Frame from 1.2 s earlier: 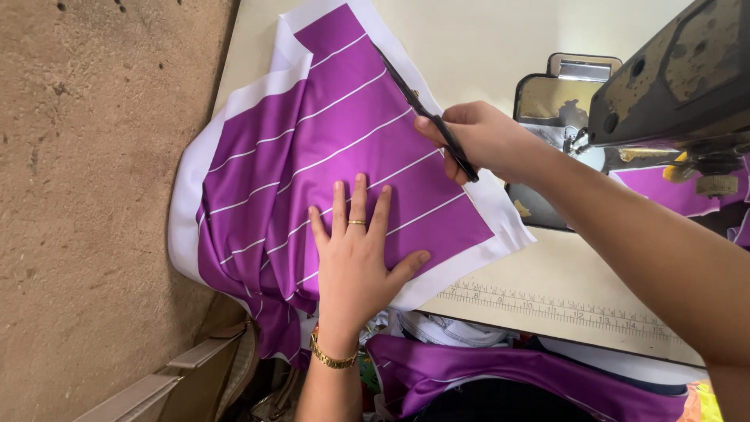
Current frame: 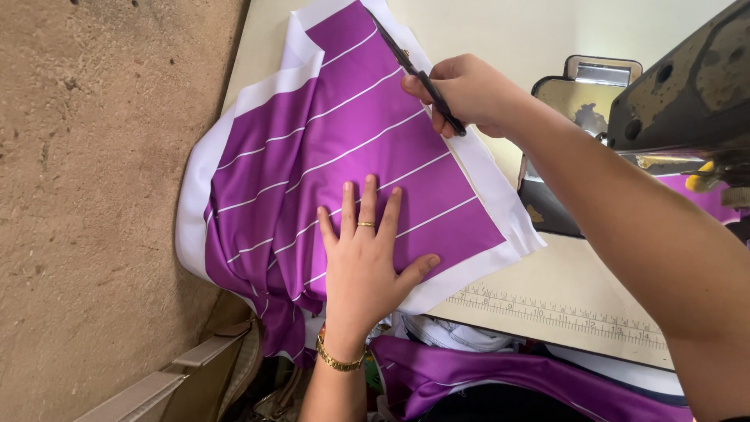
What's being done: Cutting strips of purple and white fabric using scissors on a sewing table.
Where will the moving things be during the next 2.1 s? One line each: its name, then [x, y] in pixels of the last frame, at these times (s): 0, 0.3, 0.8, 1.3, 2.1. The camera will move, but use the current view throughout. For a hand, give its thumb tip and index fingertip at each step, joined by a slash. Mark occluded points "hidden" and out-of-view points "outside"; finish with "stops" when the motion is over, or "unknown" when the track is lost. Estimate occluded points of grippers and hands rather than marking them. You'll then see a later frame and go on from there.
black scissors: [420, 77] [413, 66] [407, 45] [399, 23] [623, 304]
purple striped fabric panel with white border: [342, 168] [342, 168] [342, 168] [342, 168] [314, 131]
left hand: [440, 255]/[397, 190] [439, 256]/[397, 188] [439, 256]/[397, 188] [440, 257]/[397, 189] outside
right hand: [399, 81]/[431, 104] [393, 65]/[423, 96] [384, 42]/[417, 76] [388, 58]/[426, 48] [643, 374]/[649, 359]

